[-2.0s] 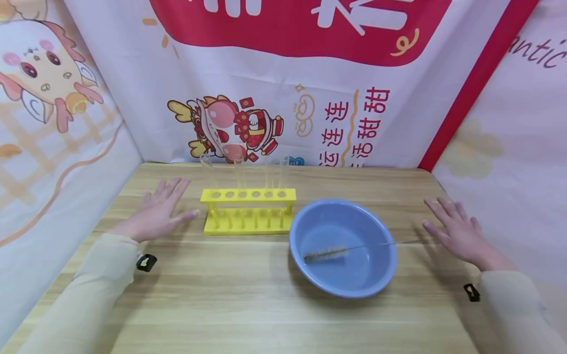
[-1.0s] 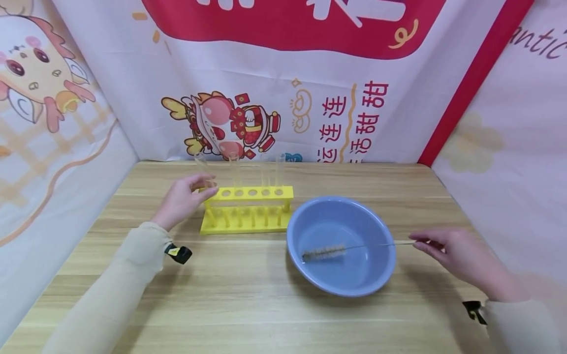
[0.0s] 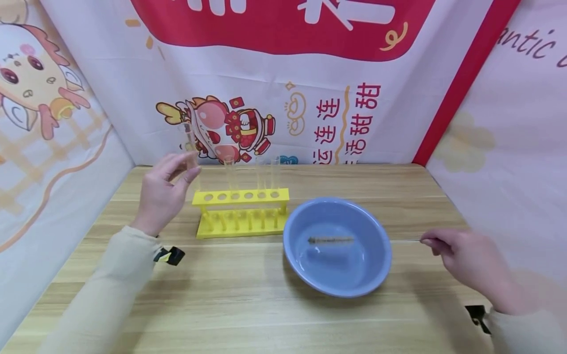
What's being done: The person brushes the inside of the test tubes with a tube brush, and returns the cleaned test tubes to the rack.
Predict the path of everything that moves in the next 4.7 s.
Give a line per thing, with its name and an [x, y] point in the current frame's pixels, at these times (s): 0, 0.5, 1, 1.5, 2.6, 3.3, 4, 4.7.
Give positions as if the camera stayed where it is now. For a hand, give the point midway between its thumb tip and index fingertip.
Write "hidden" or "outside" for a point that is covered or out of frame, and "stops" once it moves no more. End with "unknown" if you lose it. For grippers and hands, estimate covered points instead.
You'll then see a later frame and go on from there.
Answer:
clear glass test tube: [194, 157] [248, 210] [266, 219] [269, 218] [282, 221] [298, 224] [307, 222] [310, 221]
wire-handled tube brush: [370, 241] [389, 227] [382, 231] [372, 234] [351, 234] [333, 232] [324, 225] [327, 224]
left hand: [198, 165] [245, 214] [257, 219] [258, 220] [275, 220] [300, 224] [307, 226] [310, 230]
right hand: [418, 241] [447, 241] [441, 242] [428, 248] [400, 245] [381, 243] [376, 233] [376, 229]

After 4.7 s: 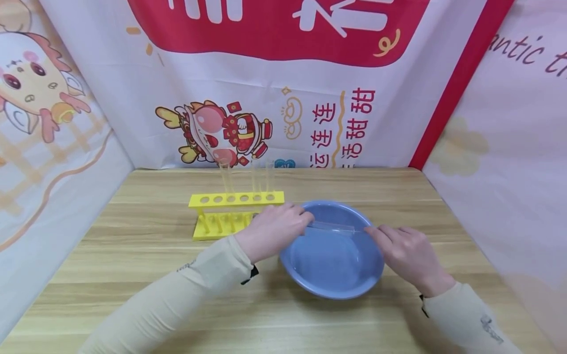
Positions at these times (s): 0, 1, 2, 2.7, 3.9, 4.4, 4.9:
clear glass test tube: [304, 223] [299, 220] [295, 220] [292, 221] [290, 220] stops
wire-handled tube brush: [321, 226] [321, 225] [327, 230] [338, 232] [350, 235] [351, 238] [355, 238]
left hand: [303, 231] [297, 226] [291, 224] [288, 224] [283, 223] stops
right hand: [367, 230] [366, 236] [372, 242] [385, 248] [399, 254] stops

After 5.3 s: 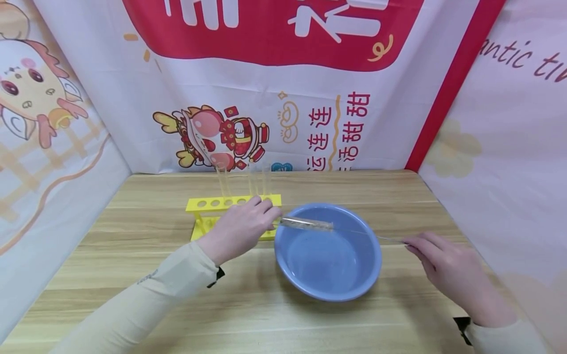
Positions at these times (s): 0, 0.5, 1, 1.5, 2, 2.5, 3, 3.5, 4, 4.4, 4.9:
clear glass test tube: [281, 220] [282, 222] [289, 225] [296, 226] [305, 228] [306, 223] [307, 225] [302, 225] [298, 222] stops
wire-handled tube brush: [348, 230] [349, 232] [345, 236] [335, 236] [322, 233] [320, 227] [320, 226] [320, 227] [324, 227] [330, 229] [336, 231]
left hand: [274, 221] [275, 221] [284, 224] [293, 227] [300, 229] [302, 225] [302, 230] [297, 229] [293, 225] [291, 223] [288, 223]
right hand: [402, 244] [415, 244] [407, 248] [390, 248] [376, 248] [375, 237] [373, 229] [371, 227] [379, 232] [380, 239] [387, 243]

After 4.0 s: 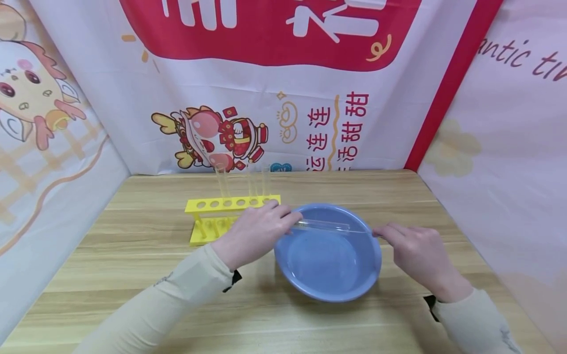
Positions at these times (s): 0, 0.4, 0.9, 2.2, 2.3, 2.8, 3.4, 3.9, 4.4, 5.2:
clear glass test tube: [298, 222] [295, 222] [294, 221] [285, 220] [284, 219] [284, 220] [283, 219] [285, 223] [294, 224] [306, 227]
wire-handled tube brush: [323, 227] [330, 230] [336, 231] [348, 234] [349, 234] [353, 236] [352, 230] [347, 233] [335, 234] [320, 233]
left hand: [292, 226] [290, 224] [288, 223] [278, 220] [278, 220] [279, 221] [277, 220] [280, 223] [286, 221] [301, 229]
right hand: [378, 232] [380, 239] [387, 243] [399, 251] [399, 252] [404, 255] [423, 244] [412, 246] [392, 248] [374, 246]

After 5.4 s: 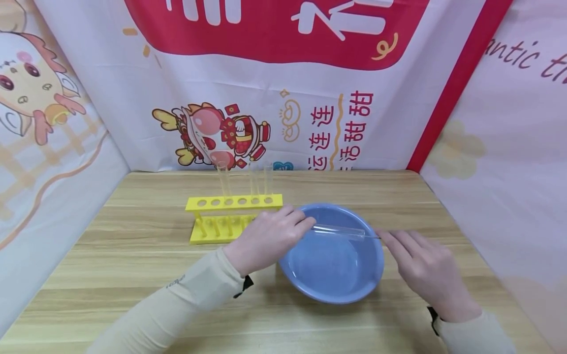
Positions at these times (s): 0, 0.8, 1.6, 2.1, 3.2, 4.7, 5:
clear glass test tube: [311, 226] [310, 232] [300, 226] [296, 224] [289, 222] [281, 218] [280, 219]
wire-handled tube brush: [324, 229] [325, 234] [327, 232] [333, 234] [343, 237] [357, 240] [360, 242]
left hand: [305, 230] [302, 234] [291, 227] [286, 226] [282, 224] [275, 221] [274, 222]
right hand: [383, 235] [382, 235] [387, 242] [392, 248] [395, 253] [405, 258] [408, 260]

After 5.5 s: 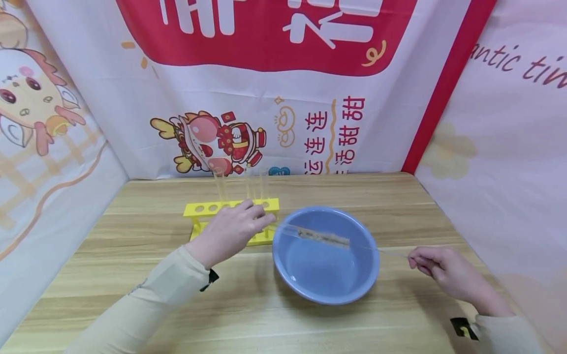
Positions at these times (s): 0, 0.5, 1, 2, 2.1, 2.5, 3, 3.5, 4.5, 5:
clear glass test tube: [272, 223] [261, 221] [271, 228] [176, 164] [175, 163] [178, 171] [187, 182] [195, 194] stops
wire-handled tube brush: [363, 246] [384, 250] [380, 251] [374, 245] [374, 245] [373, 245] [372, 245] [370, 244] [370, 246] [350, 262]
left hand: [265, 227] [252, 222] [270, 225] [181, 173] [181, 175] [188, 181] [197, 189] [200, 199] [190, 192] [215, 193]
right hand: [409, 263] [431, 264] [434, 264] [427, 259] [427, 259] [427, 259] [425, 259] [422, 259] [421, 260] [398, 266]

